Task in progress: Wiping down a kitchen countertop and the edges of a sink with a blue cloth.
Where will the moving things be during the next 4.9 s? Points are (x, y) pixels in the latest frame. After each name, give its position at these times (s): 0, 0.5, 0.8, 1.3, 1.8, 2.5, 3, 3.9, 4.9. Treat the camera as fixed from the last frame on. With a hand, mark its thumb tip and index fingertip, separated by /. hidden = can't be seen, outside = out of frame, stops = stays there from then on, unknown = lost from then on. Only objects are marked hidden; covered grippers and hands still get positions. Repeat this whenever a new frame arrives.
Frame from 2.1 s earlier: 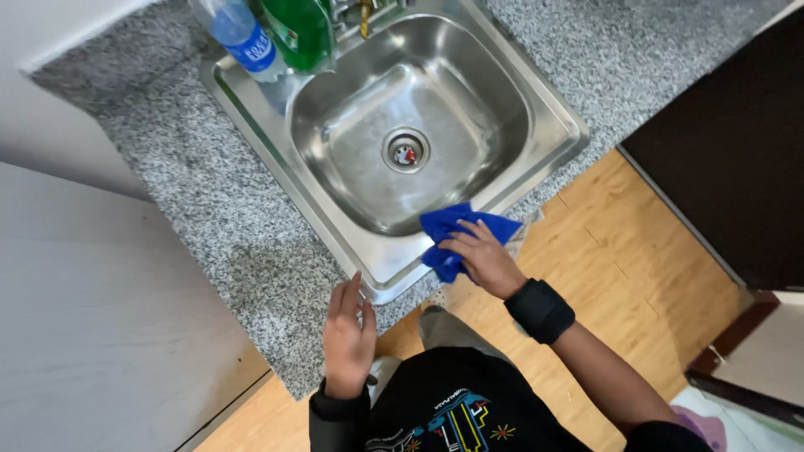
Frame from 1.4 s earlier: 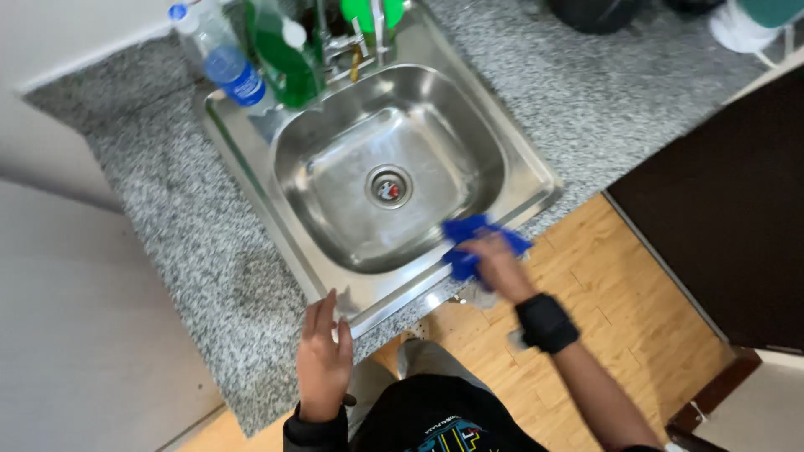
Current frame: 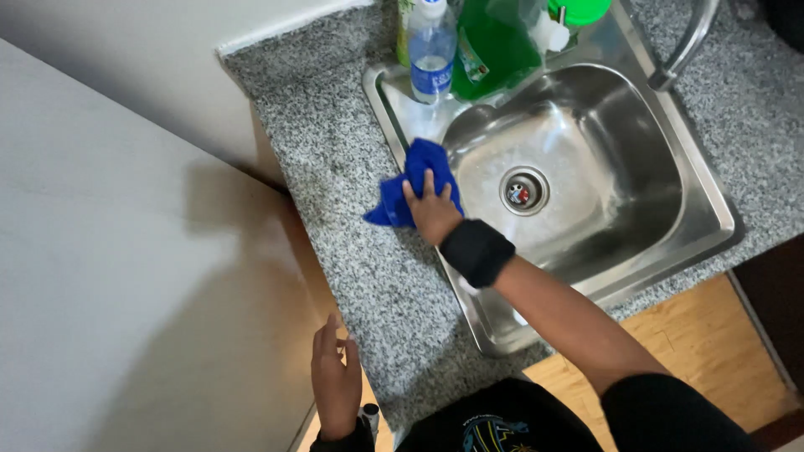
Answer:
blue cloth: (416, 187) (399, 145) (408, 197) (351, 182) (307, 136) (367, 324) (453, 309) (402, 214) (557, 317)
left hand: (351, 340)/(335, 314) (342, 331)/(329, 307) (345, 334)/(331, 311) (349, 339)/(335, 310) (344, 333)/(327, 307) (319, 350)/(296, 320) (347, 360)/(334, 330) (402, 340)/(393, 307) (438, 336)/(440, 299)
right hand: (418, 208)/(405, 181) (396, 178)/(378, 139) (409, 229)/(394, 205) (355, 212)/(324, 206) (296, 179)/(265, 172) (363, 395)/(351, 389) (475, 349)/(441, 334) (420, 258)/(388, 239) (562, 368)/(527, 333)

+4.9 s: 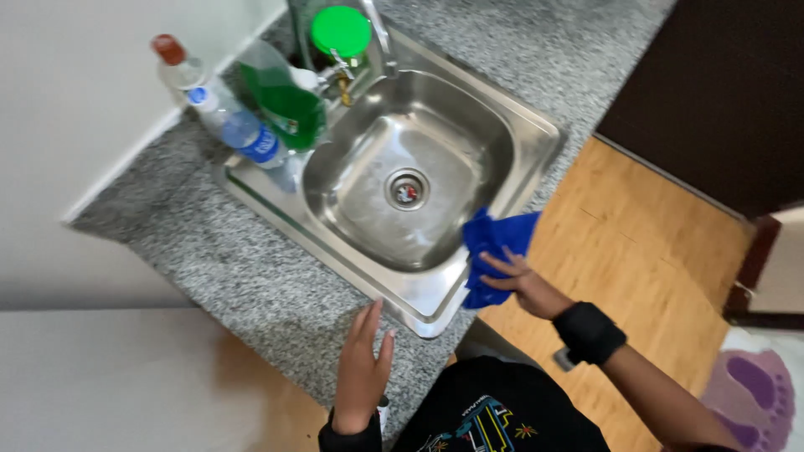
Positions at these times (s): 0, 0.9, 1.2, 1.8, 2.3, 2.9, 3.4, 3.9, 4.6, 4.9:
blue cloth: (496, 255) (550, 155) (512, 206) (527, 160) (536, 159) (533, 142) (487, 84) (417, 65) (377, 44) (381, 49)
left hand: (391, 330)/(378, 299) (483, 250)/(460, 227) (484, 239)/(461, 217) (480, 240)/(459, 219) (474, 239)/(456, 216) (486, 213)/(464, 200) (511, 177)/(487, 167) (503, 150)/(478, 137) (499, 126)/(477, 110) (506, 130)/(484, 112)
right hand: (525, 293)/(481, 282) (572, 191)/(541, 187) (540, 242)/(515, 240) (537, 190)/(510, 191) (542, 185)/(523, 183) (554, 162)/(526, 166) (512, 89)/(483, 97) (436, 75)/(408, 83) (388, 47)/(361, 50) (393, 51)/(367, 54)

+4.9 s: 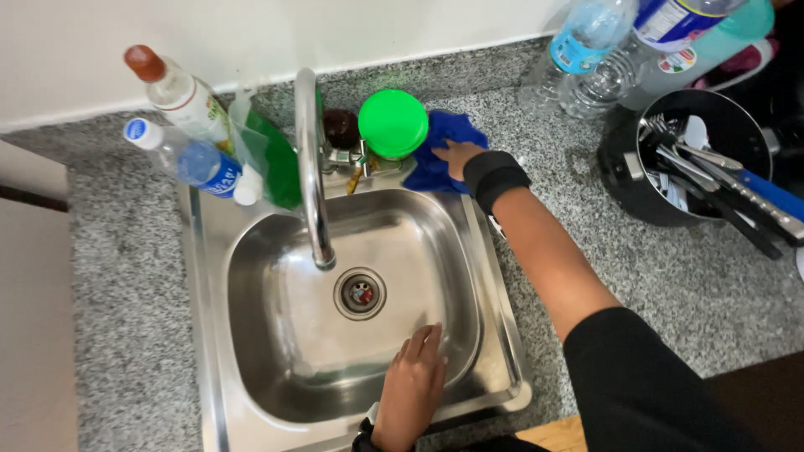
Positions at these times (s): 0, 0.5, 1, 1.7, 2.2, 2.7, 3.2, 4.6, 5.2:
blue cloth: (446, 152) (486, 256) (434, 382) (393, 413) (313, 417) (348, 326) (355, 347) (419, 238) (441, 303)
left hand: (441, 363)/(437, 326) (385, 395)/(380, 357) (281, 444)/(279, 407) outside/(248, 427) outside/(241, 430) outside/(193, 409) (260, 431)/(228, 381) (274, 449)/(250, 409) outside/(242, 429)
right hand: (454, 163)/(431, 146) (485, 289)/(462, 262) (433, 426)/(408, 386) outside/(373, 418) (334, 430)/(303, 410) (354, 356)/(340, 347) (362, 366)/(340, 362) (389, 251)/(396, 235) (398, 290)/(404, 288)

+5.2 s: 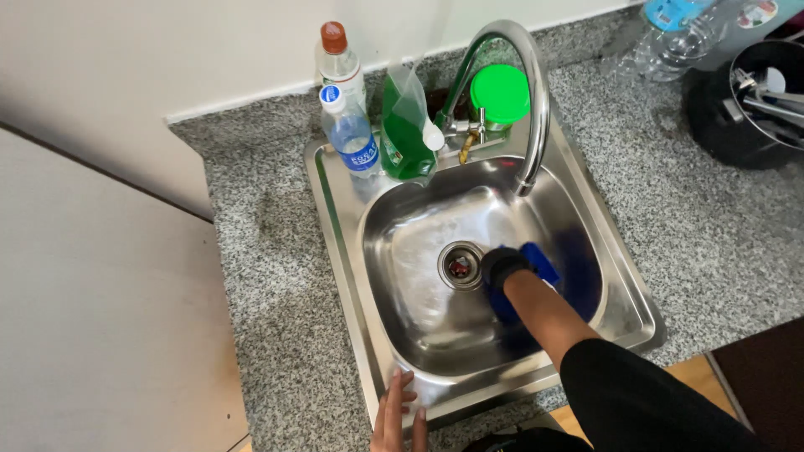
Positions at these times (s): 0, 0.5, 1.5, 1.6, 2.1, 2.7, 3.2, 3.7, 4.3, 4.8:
blue cloth: (528, 276) (471, 340) (568, 251) (578, 211) (529, 165) (509, 173) (505, 176) (515, 175) (470, 184) (576, 120)
left hand: (417, 407)/(392, 370) (414, 415)/(391, 376) (479, 211)/(474, 195) (470, 199)/(462, 190) (451, 177)/(444, 173) (456, 179)/(442, 157) (455, 179)/(437, 161) (445, 194)/(437, 174) (451, 199)/(442, 190) (473, 202)/(473, 178)
right hand: (484, 266)/(487, 266) (446, 335)/(440, 331) (594, 244)/(581, 231) (608, 206)/(595, 193) (523, 168)/(515, 143) (516, 199)/(485, 182) (508, 195)/(483, 185) (522, 185)/(500, 156) (476, 187)/(466, 179) (605, 106)/(582, 91)

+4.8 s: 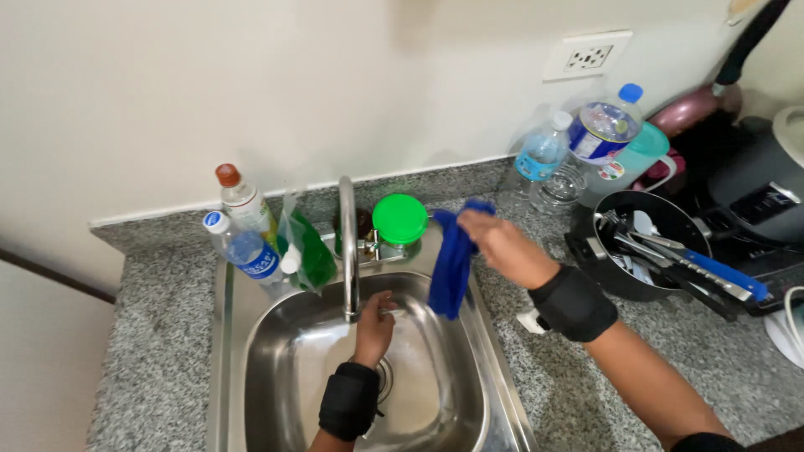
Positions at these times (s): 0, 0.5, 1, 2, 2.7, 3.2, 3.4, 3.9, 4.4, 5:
blue cloth: (455, 255) (441, 265) (441, 237) (498, 442) outside outside outside outside (486, 451) (639, 377)
left hand: (387, 316)/(388, 292) (399, 322)/(393, 293) (399, 338)/(396, 309) (390, 403)/(396, 368) (287, 444)/(299, 413) outside/(308, 448) outside outside outside/(476, 435) outside/(550, 427)
right hand: (480, 244)/(458, 230) (450, 287)/(438, 264) (453, 247)/(433, 247) outside outside outside outside outside outside (631, 415)/(624, 385)

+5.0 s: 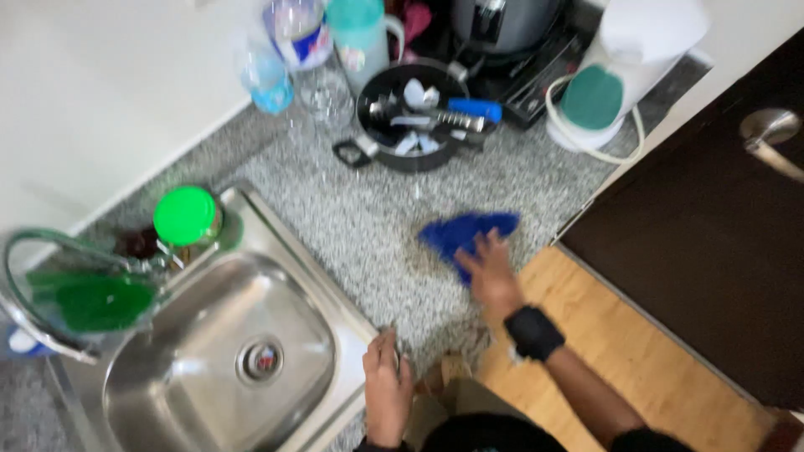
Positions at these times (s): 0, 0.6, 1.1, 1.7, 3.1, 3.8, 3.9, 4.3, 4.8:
blue cloth: (466, 240) (441, 285) (431, 249) (481, 189) (491, 224) (507, 257) (518, 252) (401, 334) (327, 281)
left hand: (404, 359)/(391, 333) (394, 326)/(378, 295) (407, 305)/(391, 273) (433, 274)/(413, 247) (371, 320)/(348, 293) (353, 334)/(330, 303) (343, 341)/(320, 314) (328, 363)/(304, 347) (322, 361)/(299, 346)
right hand: (473, 273)/(457, 254) (471, 317)/(453, 297) (456, 276)/(437, 261) (492, 216)/(469, 205) (486, 241)/(475, 223) (518, 294)/(502, 268) (524, 286)/(506, 260) (436, 363)/(407, 357) (350, 306)/(327, 297)

